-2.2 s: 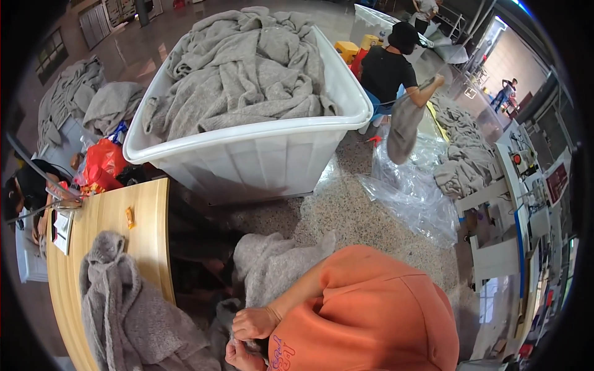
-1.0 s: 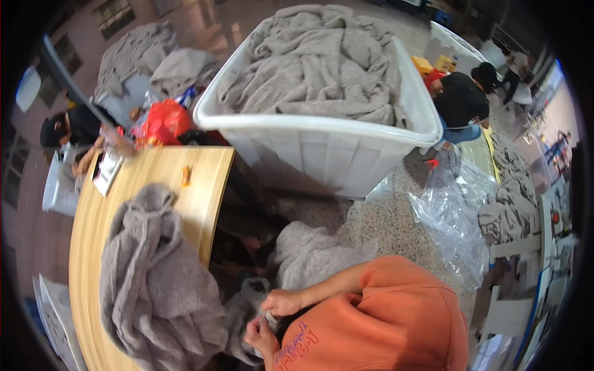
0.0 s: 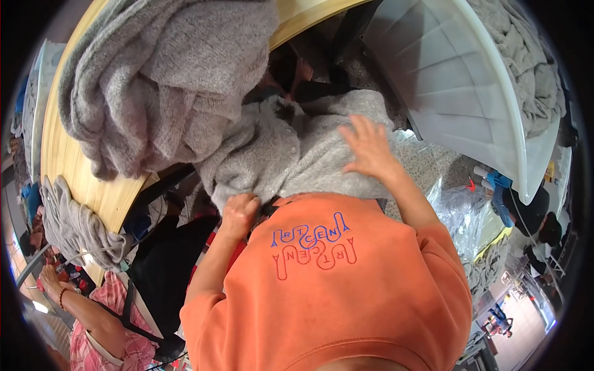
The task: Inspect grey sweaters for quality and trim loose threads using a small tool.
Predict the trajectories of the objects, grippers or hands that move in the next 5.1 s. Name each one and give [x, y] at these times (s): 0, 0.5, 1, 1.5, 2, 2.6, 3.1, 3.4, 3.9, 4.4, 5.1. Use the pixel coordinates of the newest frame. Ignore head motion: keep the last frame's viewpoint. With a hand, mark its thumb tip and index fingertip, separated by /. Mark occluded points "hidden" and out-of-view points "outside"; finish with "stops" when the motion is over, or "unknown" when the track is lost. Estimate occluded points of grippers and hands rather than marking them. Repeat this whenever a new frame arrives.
grey knit sweater: [297, 153] [319, 147] [444, 112] hidden hidden hidden hidden hidden hidden hidden hidden
grey knit sweater: hidden hidden hidden hidden [152, 3] hidden [52, 312] [315, 214] [311, 194] [310, 163] [300, 169]
left hand: [262, 208]/[259, 198] [265, 170]/[257, 163] [446, 75]/[457, 53] [536, 293]/[563, 265] [129, 6]/outside unknown
right hand: [343, 163]/[339, 133] [336, 158]/[335, 142] [394, 125]/[398, 122] [368, 143]/[368, 137] [366, 140]/[367, 134] [346, 139]/[347, 132] [336, 248]/[379, 194] [352, 205]/[341, 196] [450, 177]/[440, 172] [392, 125]/[398, 107] [397, 140]/[404, 126]

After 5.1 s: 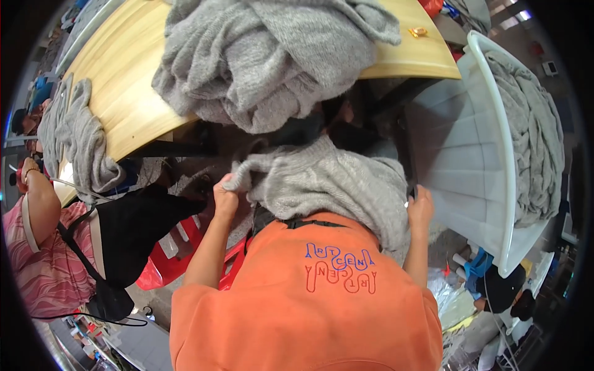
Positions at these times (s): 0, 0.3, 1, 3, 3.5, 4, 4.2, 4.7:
grey knit sweater: [325, 187] [315, 180] [341, 179] [311, 176] [263, 180] stops
left hand: [240, 179]/[243, 176] [240, 168]/[245, 163] [323, 201]/[331, 182] [185, 159]/[172, 152] [360, 167]/[354, 163] [342, 164]/[339, 159] [341, 173]/[343, 165] [326, 185]/[333, 170]
right hand: [410, 196]/[419, 186] [329, 175]/[331, 157] [338, 209]/[326, 180] [499, 193]/[499, 178] [367, 167]/[361, 158] [349, 181]/[349, 164] [350, 187]/[344, 171] [359, 171]/[355, 163]

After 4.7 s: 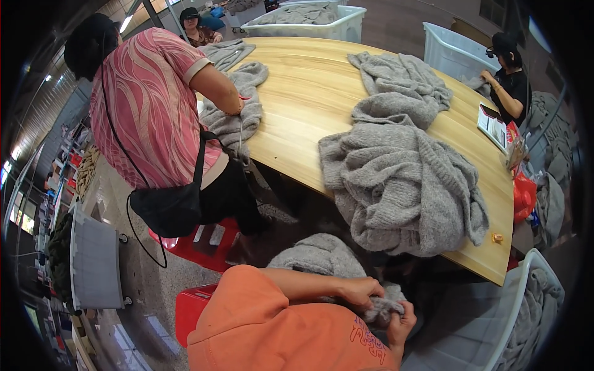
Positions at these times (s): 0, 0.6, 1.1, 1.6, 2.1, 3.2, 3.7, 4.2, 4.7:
grey knit sweater: [334, 267] [340, 273] [345, 281] [349, 283] [349, 275] [356, 276] [349, 275] [362, 281] [352, 276]
left hand: [370, 306]/[380, 300] [359, 302]/[368, 295] [357, 281]/[363, 274] [360, 283]/[368, 277] [372, 293]/[379, 289] [382, 292]/[379, 295] [375, 291]/[373, 295] [365, 285]/[372, 287] [373, 285]/[383, 286]
right hand: [394, 312]/[397, 305] [418, 310]/[420, 307] [419, 313]/[421, 310] [412, 316]/[417, 310] [382, 297]/[382, 293] [378, 307]/[382, 302] [378, 305]/[378, 297] [373, 296]/[375, 295] [384, 292]/[384, 287]

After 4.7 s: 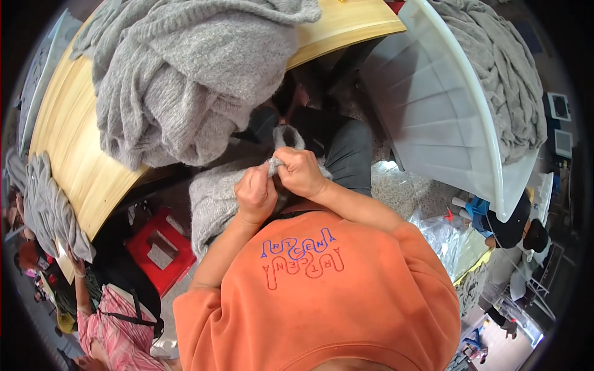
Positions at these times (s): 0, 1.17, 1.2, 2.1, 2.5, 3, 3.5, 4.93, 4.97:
grey knit sweater: [237, 193] [234, 185] [231, 184] [221, 204] [226, 198] [249, 185] [225, 187] [223, 191] [225, 192]
left hand: [265, 172]/[270, 164] [267, 183]/[263, 180] [265, 183]/[262, 180] [283, 175]/[281, 172] [259, 161]/[258, 159] [230, 164]/[232, 157] [279, 169]/[279, 175] [273, 169]/[272, 170] [272, 168]/[271, 169]
right hand: [284, 163]/[278, 158] [280, 176]/[277, 171] [280, 175]/[278, 170] [287, 168]/[290, 169] [323, 162]/[315, 155] [338, 143]/[337, 132] [293, 179]/[286, 177] [286, 167]/[288, 165] [287, 166]/[288, 164]

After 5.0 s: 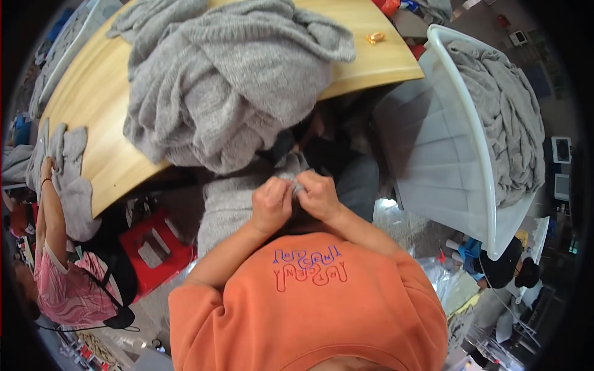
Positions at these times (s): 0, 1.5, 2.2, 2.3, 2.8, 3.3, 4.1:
grey knit sweater: [241, 202] [271, 202] [248, 200] [246, 199] [245, 200] [243, 199] [252, 204]
left hand: [289, 188]/[289, 188] [248, 176]/[249, 174] [284, 191]/[287, 193] [284, 191]/[286, 191] [282, 199]/[282, 194] [278, 192]/[281, 188] [262, 194]/[260, 194]
right hand: [302, 188]/[304, 186] [328, 185]/[320, 177] [296, 197]/[293, 193] [296, 194]/[291, 190] [293, 197]/[290, 195] [292, 191]/[294, 192] [304, 190]/[302, 183]

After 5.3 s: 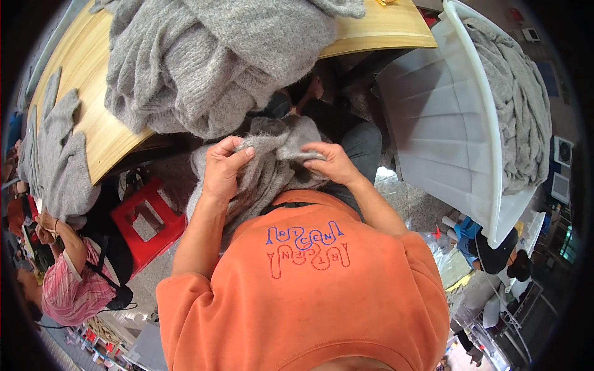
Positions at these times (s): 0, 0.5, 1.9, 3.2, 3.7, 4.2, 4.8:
grey knit sweater: [260, 167] [243, 162] stops
left hand: [252, 151]/[251, 148] [286, 159]/[287, 164] [269, 170]/[273, 169] [270, 170]/[272, 168] [272, 164]/[274, 167] [273, 168]/[275, 163] [268, 171]/[270, 166]
right hand: [309, 163]/[304, 157] [295, 179]/[289, 175] [291, 172]/[282, 165] [293, 168]/[283, 162] [290, 172]/[285, 166] [291, 168]/[281, 163] [287, 171]/[278, 167]

